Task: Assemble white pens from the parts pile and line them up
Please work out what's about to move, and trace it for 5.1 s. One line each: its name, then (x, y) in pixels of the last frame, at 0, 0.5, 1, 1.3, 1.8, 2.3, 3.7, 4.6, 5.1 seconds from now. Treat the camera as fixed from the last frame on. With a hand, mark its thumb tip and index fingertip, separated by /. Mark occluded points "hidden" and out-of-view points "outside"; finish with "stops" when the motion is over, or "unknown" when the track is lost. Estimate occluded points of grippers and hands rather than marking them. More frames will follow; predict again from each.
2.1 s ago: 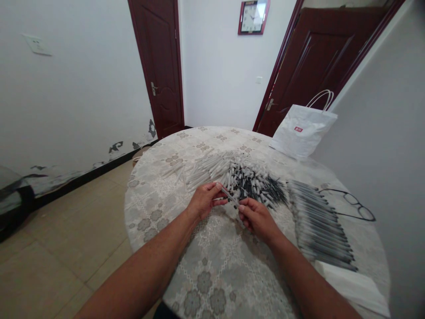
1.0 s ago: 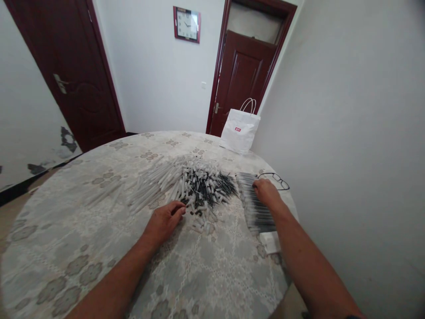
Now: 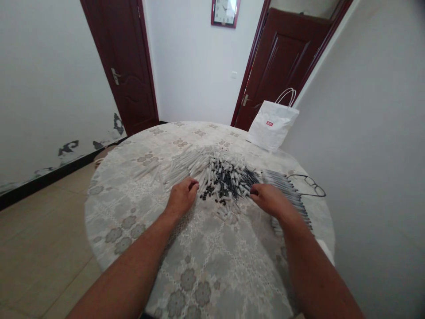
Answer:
translucent white pen barrel: hidden hidden (233, 193) (226, 181) hidden hidden (212, 199) (197, 180) (211, 193)
thin black ink refill: hidden hidden hidden hidden hidden hidden (226, 191) (232, 186) (223, 200)
left hand: (198, 185)/(200, 184) (201, 189)/(204, 189) (207, 191)/(209, 192) (214, 194)/(217, 194) (209, 185)/(209, 190) (206, 184)/(206, 190) (209, 186)/(213, 192) (201, 179)/(203, 181) (212, 191)/(215, 192)
right hand: (252, 196)/(252, 195) (232, 202)/(236, 205) (242, 189)/(242, 190) (241, 186)/(239, 184) (233, 195)/(233, 190) (238, 195)/(234, 192) (238, 188)/(238, 189) (244, 187)/(244, 186) (223, 203)/(224, 201)

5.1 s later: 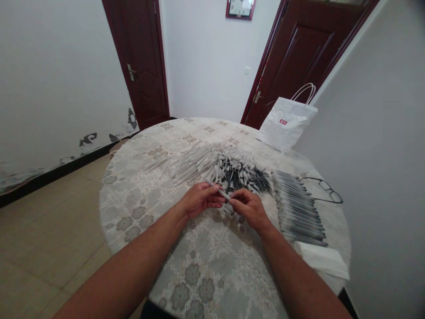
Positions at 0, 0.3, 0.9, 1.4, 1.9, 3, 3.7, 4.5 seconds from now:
translucent white pen barrel: (218, 190) (207, 182) (200, 175) (200, 176) (207, 179) (212, 182) (212, 182) (216, 185)
small black pen tip: hidden hidden hidden (223, 199) (231, 189) stops
left hand: (220, 188)/(222, 190) (210, 179)/(214, 182) (201, 172)/(203, 174) (204, 173)/(206, 176) (211, 178)/(212, 180) (217, 184)/(218, 183) (217, 183)/(217, 182) (219, 185)/(220, 185)
right hand: (230, 201)/(231, 200) (242, 191)/(241, 192) (232, 200)/(227, 199) (226, 202)/(227, 204) (231, 194)/(230, 192) (236, 191)/(237, 187) (233, 191)/(234, 190) (232, 195)/(231, 192)

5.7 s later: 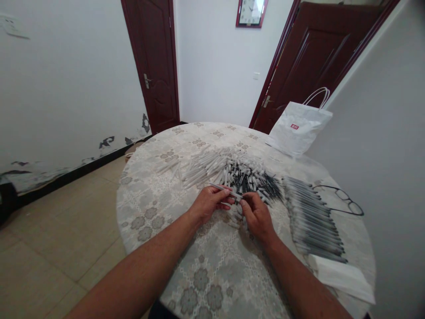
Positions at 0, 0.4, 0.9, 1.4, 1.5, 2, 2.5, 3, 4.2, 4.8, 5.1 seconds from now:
translucent white pen barrel: (226, 191) (226, 191) (228, 192) (227, 192) (227, 192) (227, 190) (228, 193) (228, 193) (245, 191) (246, 187) (238, 192)
left hand: (230, 191)/(232, 191) (230, 192)/(232, 191) (231, 192)/(233, 192) (231, 192)/(233, 191) (231, 192)/(233, 192) (231, 191)/(232, 192) (232, 193)/(234, 194) (232, 194)/(234, 195) (233, 221)/(239, 220) (222, 185)/(223, 184) (218, 182)/(217, 179)
right hand: (243, 201)/(242, 200) (245, 200)/(242, 203) (246, 199)/(243, 209) (244, 202)/(242, 199) (244, 202)/(242, 201) (246, 201)/(243, 201) (246, 200)/(245, 211) (243, 201)/(240, 203) (262, 192)/(259, 190) (263, 192)/(262, 191) (255, 195)/(253, 193)

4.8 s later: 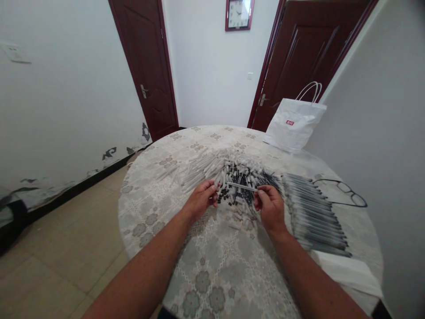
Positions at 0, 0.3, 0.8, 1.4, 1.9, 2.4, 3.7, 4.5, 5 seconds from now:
translucent white pen barrel: (243, 187) (235, 192) (232, 189) (224, 192) (226, 191) (232, 196) (307, 194) hidden hidden
translucent pen cap: (215, 184) (213, 188) (216, 185) (212, 184) (215, 184) (226, 192) hidden hidden hidden
left hand: (218, 187)/(220, 186) (214, 184)/(214, 182) (215, 184)/(214, 182) (210, 180)/(211, 180) (211, 179)/(212, 180) (228, 194)/(226, 192) (232, 220)/(235, 217) (211, 194)/(213, 191) (204, 196)/(206, 195)
right hand: (259, 191)/(259, 190) (252, 194)/(250, 192) (249, 196)/(246, 192) (238, 206)/(233, 200) (238, 199)/(236, 199) (239, 205)/(238, 202) (313, 197)/(309, 195) (249, 196)/(248, 191) (250, 197)/(250, 194)

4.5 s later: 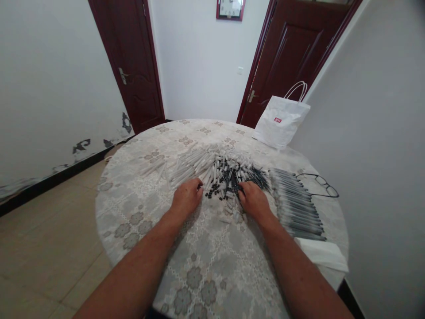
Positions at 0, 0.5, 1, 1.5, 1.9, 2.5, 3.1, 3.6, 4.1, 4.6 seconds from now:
translucent white pen barrel: hidden hidden (196, 177) (195, 174) (200, 177) (205, 187) (195, 173) (197, 174) (195, 176) (213, 189)
thin black ink refill: hidden hidden hidden (251, 174) (233, 188) (217, 198) (219, 187) (220, 187) (216, 189) hidden
left hand: (202, 190)/(204, 187) (195, 192)/(196, 191) (199, 179)/(200, 179) (200, 173)/(200, 175) (205, 179)/(205, 182) (211, 186)/(210, 191) (201, 172)/(202, 175) (205, 175)/(205, 177) (203, 175)/(202, 178) (217, 188)/(216, 191)
right hand: (240, 191)/(238, 186) (240, 192)/(240, 189) (244, 190)/(241, 189) (252, 181)/(252, 173) (237, 191)/(236, 180) (220, 201)/(218, 201) (228, 197)/(224, 191) (229, 196)/(226, 191) (232, 199)/(223, 191) (224, 197)/(225, 199)

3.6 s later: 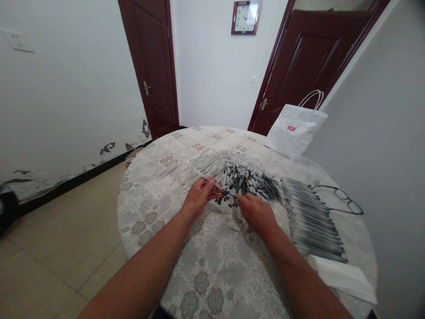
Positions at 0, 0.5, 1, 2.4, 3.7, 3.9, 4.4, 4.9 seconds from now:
translucent white pen barrel: (209, 179) (206, 181) (223, 195) (210, 183) (217, 189) stops
left hand: (216, 180)/(216, 182) (214, 180)/(213, 183) (227, 193)/(226, 196) (212, 179)/(211, 185) (226, 193)/(225, 190) stops

